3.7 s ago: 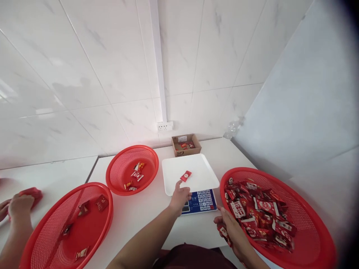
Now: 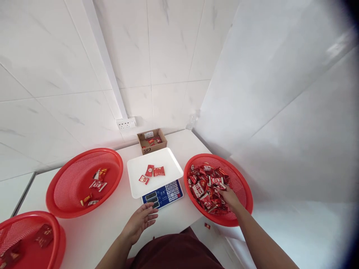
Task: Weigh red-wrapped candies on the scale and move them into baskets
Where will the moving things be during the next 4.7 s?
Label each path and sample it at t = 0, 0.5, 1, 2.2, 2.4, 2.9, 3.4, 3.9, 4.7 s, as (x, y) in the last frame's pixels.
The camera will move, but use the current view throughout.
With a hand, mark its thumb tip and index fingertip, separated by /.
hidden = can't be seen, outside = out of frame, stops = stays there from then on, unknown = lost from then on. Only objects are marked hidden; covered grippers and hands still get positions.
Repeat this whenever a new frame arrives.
red candy packet with white lettering: hidden (222, 188) (166, 216) (154, 178) stops
small orange-red candy: hidden hidden hidden hidden hidden hidden (157, 172) (129, 185) (129, 185)
left hand: (153, 206)/(153, 205) (151, 208)/(151, 206) (162, 209)/(162, 211) (154, 202)/(154, 199) (151, 212)/(150, 211) (156, 217)/(155, 214) (154, 221)/(154, 217) (149, 225)/(150, 221) (157, 172)/(156, 168)
right hand: (217, 189)/(217, 184) (220, 187)/(220, 183) (164, 214)/(161, 194) (211, 192)/(210, 188) (211, 190)/(211, 186) (203, 182)/(202, 182) (171, 168)/(172, 168) (192, 197)/(193, 191) (192, 203)/(193, 195)

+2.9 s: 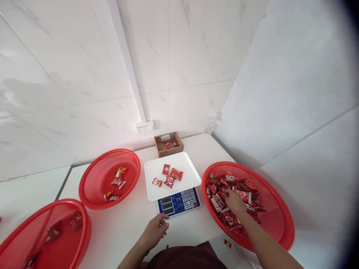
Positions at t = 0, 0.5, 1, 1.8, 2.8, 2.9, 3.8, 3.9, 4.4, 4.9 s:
small orange-red candy: hidden (173, 183) (145, 193) (145, 193) (145, 193) (145, 193) hidden hidden hidden hidden
left hand: (169, 224)/(168, 220) (167, 228)/(167, 223) (163, 231)/(163, 226) (171, 176)/(170, 172) (145, 203)/(148, 200) (144, 205)/(148, 202) (172, 188)/(170, 173) (174, 188)/(172, 173) (170, 180)/(169, 171) (163, 175)/(164, 174)
right hand: (222, 192)/(221, 192) (186, 174)/(187, 175) (209, 208)/(210, 201) (209, 215)/(210, 206) stops

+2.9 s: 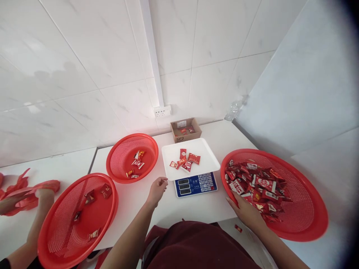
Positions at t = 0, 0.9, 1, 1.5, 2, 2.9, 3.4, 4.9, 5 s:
small orange-red candy: (181, 161) hidden hidden hidden hidden (165, 187) (183, 189) (195, 189) (195, 189)
left hand: (166, 182)/(168, 180) (192, 170)/(190, 156) (194, 170)/(192, 156) (190, 163)/(189, 154) (182, 158)/(183, 157) (168, 183)/(167, 183) (177, 189)/(175, 187) (182, 191)/(180, 191) (183, 191)/(181, 191)
right hand: (229, 198)/(229, 192) (228, 197)/(228, 190) (228, 197)/(228, 190) (228, 197)/(227, 191) (228, 197)/(228, 190) (228, 197)/(227, 190) (257, 213)/(257, 200) unknown

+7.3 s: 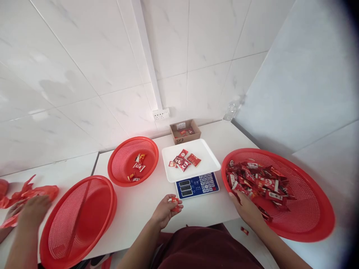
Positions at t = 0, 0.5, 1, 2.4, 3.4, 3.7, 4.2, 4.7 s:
small red and white candy: (172, 164) (172, 164) (172, 164) (177, 211) (203, 207) (214, 205) (226, 205) (226, 209)
small orange-red candy: (176, 205) (179, 210) (172, 175) (180, 202) (210, 209) (209, 203) (220, 203) (221, 205)
left hand: (179, 200)/(176, 197) (183, 199)/(184, 203) (174, 177)/(176, 173) (180, 202)/(182, 199) (216, 223)/(216, 201) (196, 201)/(190, 180) unknown
right hand: (231, 194)/(230, 192) (231, 194)/(230, 192) (230, 193)/(230, 192) (231, 194)/(230, 192) (207, 190)/(195, 194) (208, 191)/(204, 193) (220, 193)/(216, 193) (218, 196)/(216, 196)

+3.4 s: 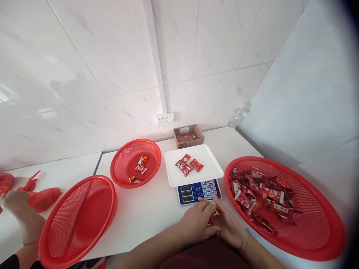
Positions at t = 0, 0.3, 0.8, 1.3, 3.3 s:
small red and white candy: (205, 213) (217, 212) (228, 214) (229, 217) hidden
small orange-red candy: (213, 217) (211, 210) (223, 211) (223, 213) hidden
red plastic mesh basket: (79, 221) (79, 221) hidden hidden (135, 164)
left hand: (218, 231)/(219, 208) (198, 207)/(193, 185) unknown
right hand: (209, 197)/(197, 200) (211, 198)/(206, 200) (222, 201)/(219, 200) (221, 204)/(219, 203) (237, 192)/(237, 197)

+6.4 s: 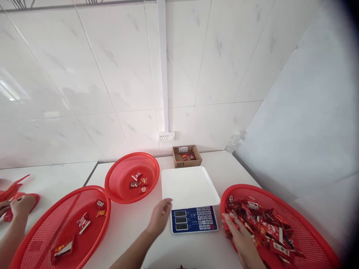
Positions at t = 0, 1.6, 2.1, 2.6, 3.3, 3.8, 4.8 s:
small red and white candy: hidden (182, 229) (189, 234) (187, 235) (182, 238) stops
left hand: (171, 204)/(173, 201) (184, 221)/(182, 220) (192, 223)/(189, 224) (189, 224)/(186, 225) (182, 226)/(180, 227) stops

